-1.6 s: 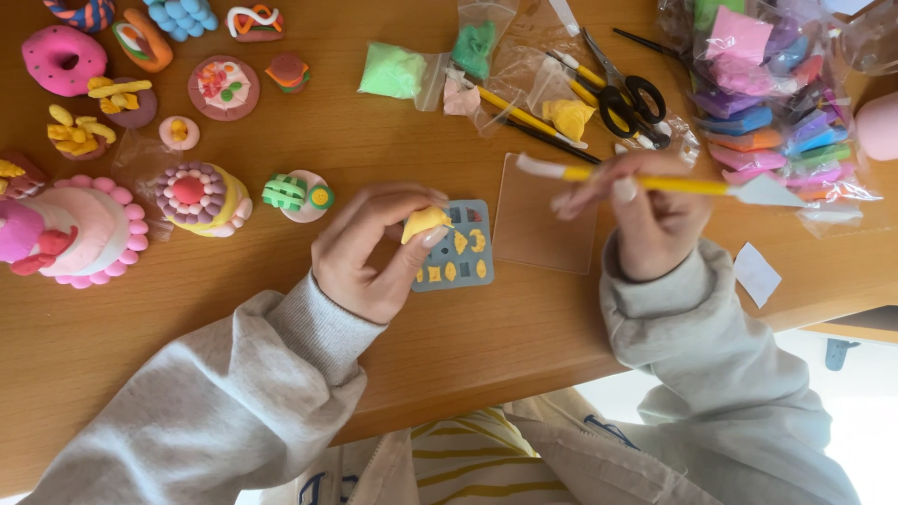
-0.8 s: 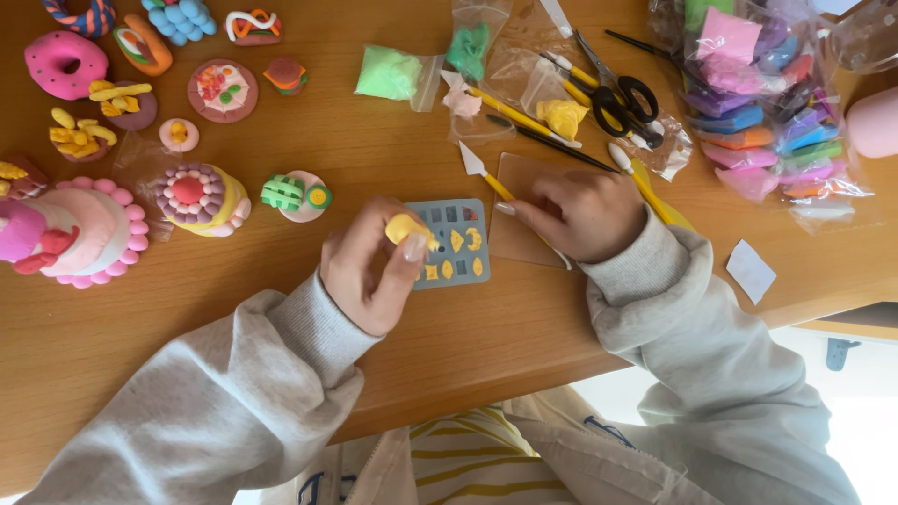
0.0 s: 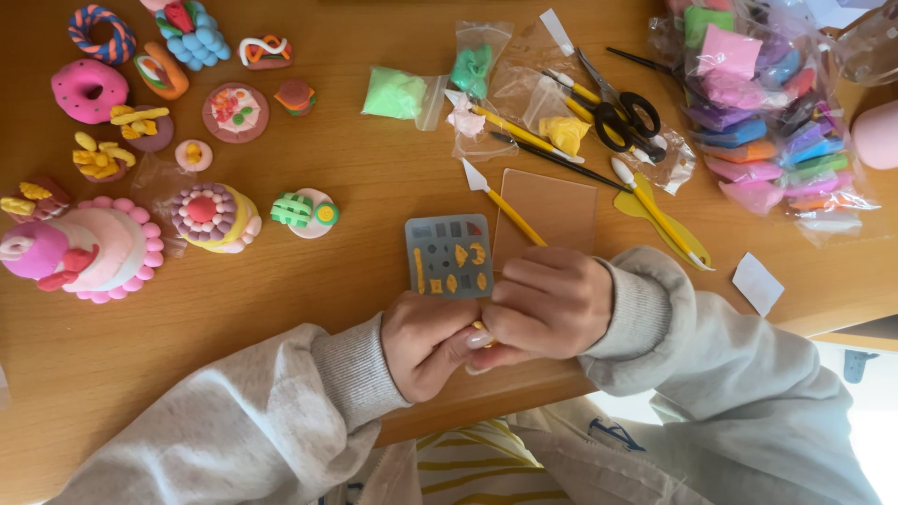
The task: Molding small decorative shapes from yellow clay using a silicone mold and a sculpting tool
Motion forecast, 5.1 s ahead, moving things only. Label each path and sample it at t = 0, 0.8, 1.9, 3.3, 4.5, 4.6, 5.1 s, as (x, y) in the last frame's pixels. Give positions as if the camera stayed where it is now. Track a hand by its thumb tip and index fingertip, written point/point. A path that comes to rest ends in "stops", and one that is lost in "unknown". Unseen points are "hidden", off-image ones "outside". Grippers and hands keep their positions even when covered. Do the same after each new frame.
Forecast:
lump of yellow clay: (480, 328) (502, 398) (492, 369) (490, 352) (494, 372) stops
left hand: (480, 324)/(466, 355) (503, 402)/(501, 387) (495, 376)/(500, 358) (497, 357)/(477, 349) (518, 372)/(485, 372) stops
right hand: (468, 361)/(496, 322) (511, 463)/(526, 369) (519, 383)/(520, 353) (496, 350)/(498, 342) (467, 224)/(464, 215) (464, 223)/(462, 218) (469, 256)/(445, 219)

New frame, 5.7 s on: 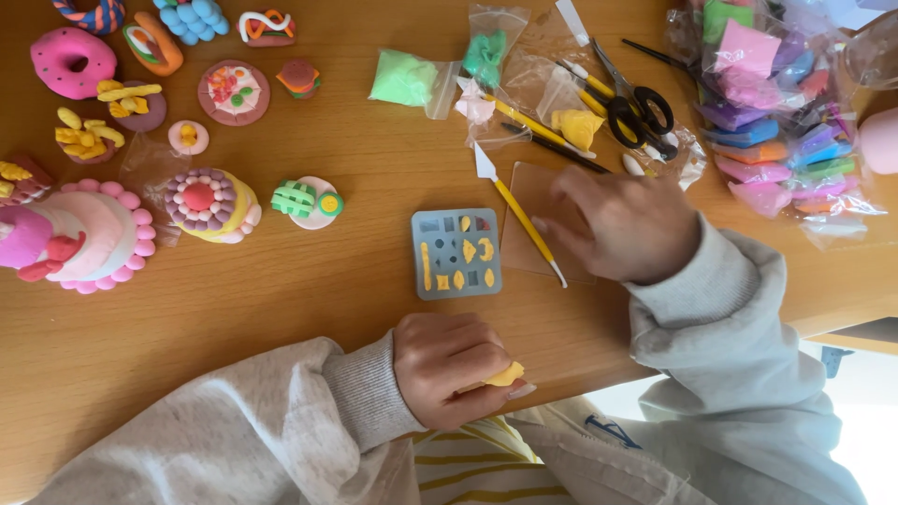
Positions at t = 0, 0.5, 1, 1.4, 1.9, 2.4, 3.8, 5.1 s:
yellow sculpting tool with white tips: (521, 215) (526, 220) (539, 212) (607, 142) (596, 171) (568, 193) (535, 185) (540, 200)
lump of yellow clay: (507, 375) (498, 355) (419, 253) (414, 239) (407, 232) (404, 236) (406, 235) (427, 219)
left hand: (531, 378)/(490, 374) (522, 358)/(490, 357) (435, 250)/(433, 260) (431, 237)/(445, 236) (421, 227)/(443, 188) (421, 233)/(443, 213) (424, 232)/(446, 211) (413, 225)/(443, 177)
right hand: (540, 220)/(567, 199) (527, 232)/(544, 200) (537, 232)/(558, 212) (574, 155)/(560, 165) (574, 166)/(543, 186) (523, 197)/(508, 213) (497, 190)/(495, 211) (498, 206)/(501, 221)

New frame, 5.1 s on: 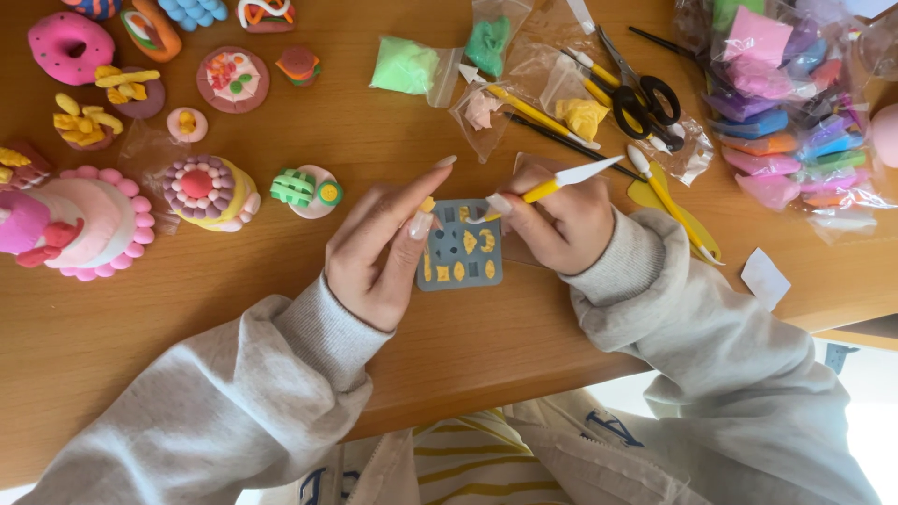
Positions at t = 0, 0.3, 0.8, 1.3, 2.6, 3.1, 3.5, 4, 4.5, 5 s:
yellow sculpting tool with white tips: (542, 189) (539, 187) (534, 189) (545, 186) (512, 299) (497, 307) (491, 303) (515, 314) (537, 194) (515, 203)
lump of yellow clay: (425, 206) (425, 206) (423, 206) (417, 211) (478, 287) (479, 284) (474, 278) (469, 270) (441, 220) (405, 187)
left hand: (412, 213)/(442, 163) (413, 213)/(444, 162) (410, 211)/(441, 164) (418, 216)/(441, 170) (482, 293)/(476, 301) (468, 268)/(477, 309) (477, 274)/(482, 286) (479, 275)/(478, 295) (427, 211)/(440, 226) (389, 177)/(408, 194)
right hand: (498, 195)/(501, 211) (499, 191)/(500, 207) (499, 196)/(493, 206) (501, 192)/(504, 211) (479, 308)/(488, 290) (482, 290)/(480, 278) (474, 305)/(487, 269) (496, 290)/(491, 272) (497, 187)/(482, 179) (479, 201)/(470, 208)

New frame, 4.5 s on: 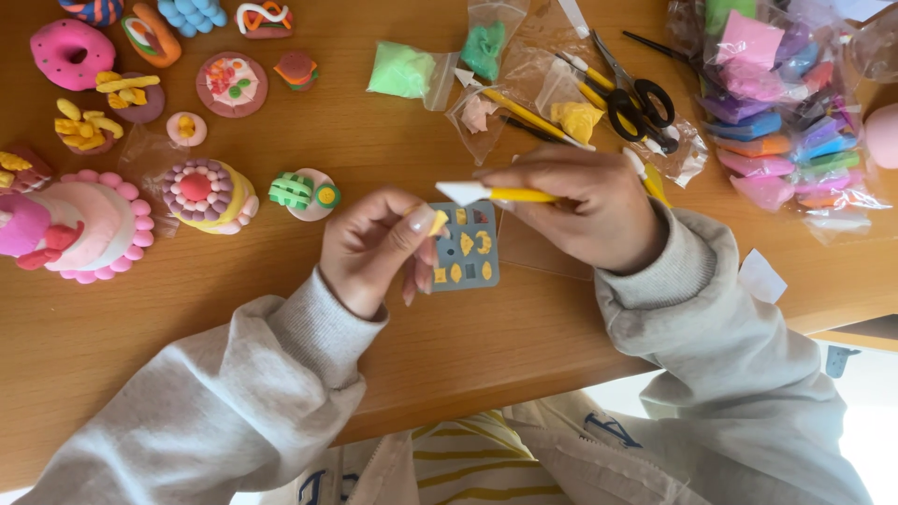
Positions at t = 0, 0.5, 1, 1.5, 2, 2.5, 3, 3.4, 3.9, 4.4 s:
yellow sculpting tool with white tips: (530, 195) (509, 205) (525, 155) (526, 165) (508, 167) (515, 200) (495, 202) (583, 132) (551, 165) (544, 170)
lump of yellow clay: (436, 222) (400, 190) stops
small bit of yellow clay: hidden (469, 185) (471, 174) (472, 165) (473, 159) (473, 216) (466, 216) (461, 216) hidden hidden
left hand: (423, 214)/(436, 228) (385, 180)/(404, 196) (379, 177)/(401, 192) (382, 181)/(404, 195) (387, 182)/(406, 198) (389, 182)/(407, 196) (386, 181)/(405, 195) stops
right hand: (491, 189)/(476, 181) (474, 203)/(465, 209) (497, 153)/(493, 149) (493, 177)/(495, 167) (494, 162)/(482, 146) (485, 206)/(482, 200) (474, 205)/(469, 194) (556, 139)/(508, 141) (500, 170)/(491, 193) (494, 172)/(486, 198)

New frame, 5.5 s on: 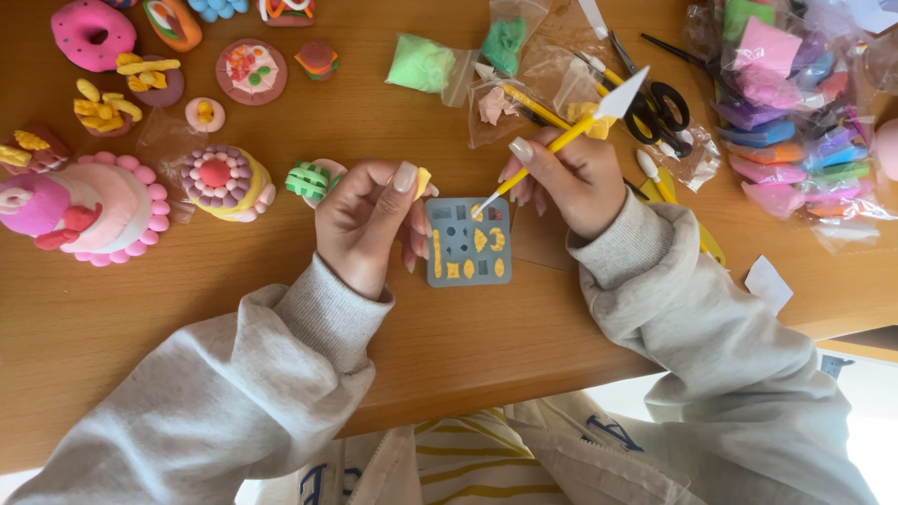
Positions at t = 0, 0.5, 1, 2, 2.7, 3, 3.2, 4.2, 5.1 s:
yellow sculpting tool with white tips: (560, 143) (566, 127) (563, 128) (555, 128) (562, 129) (557, 132) (562, 133) (557, 135) (583, 167)
right hand: (521, 145)/(507, 174) (538, 121)/(514, 155) (531, 126)/(513, 162) (524, 127)/(505, 163) (532, 121)/(510, 159) (526, 127)/(508, 165) (528, 129)/(506, 167) (522, 135)/(507, 174) (541, 157)/(520, 185)

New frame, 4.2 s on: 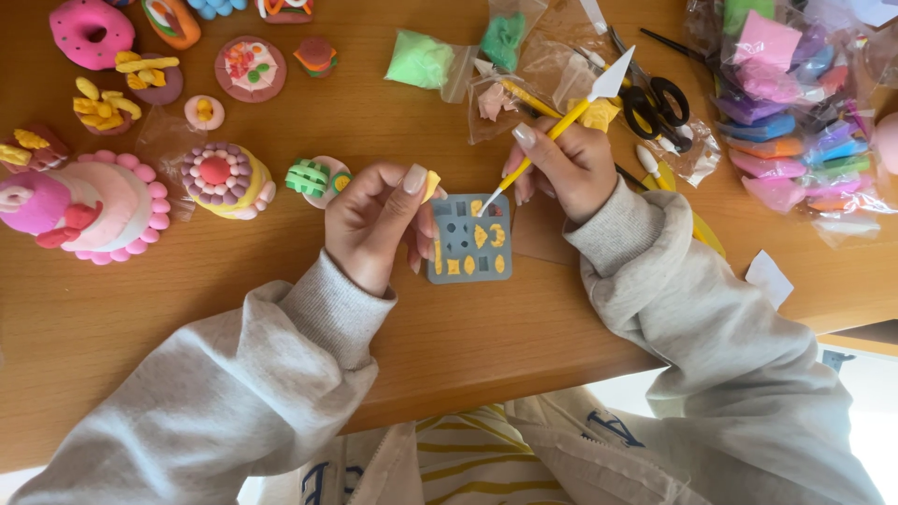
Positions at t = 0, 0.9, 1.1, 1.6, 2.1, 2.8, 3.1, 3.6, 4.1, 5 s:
yellow sculpting tool with white tips: (557, 130) (583, 162) (574, 204) (568, 213) (570, 217) (575, 206) (571, 200) (573, 197) (578, 206) (583, 197)
right hand: (521, 130)/(507, 170) (540, 152)/(520, 180) (521, 187)/(512, 197) (510, 201)/(504, 208) (514, 212)/(503, 214) (515, 200)/(504, 204) (518, 192)/(509, 202) (518, 190)/(511, 205) (526, 196)/(512, 206) (529, 185)/(513, 198)

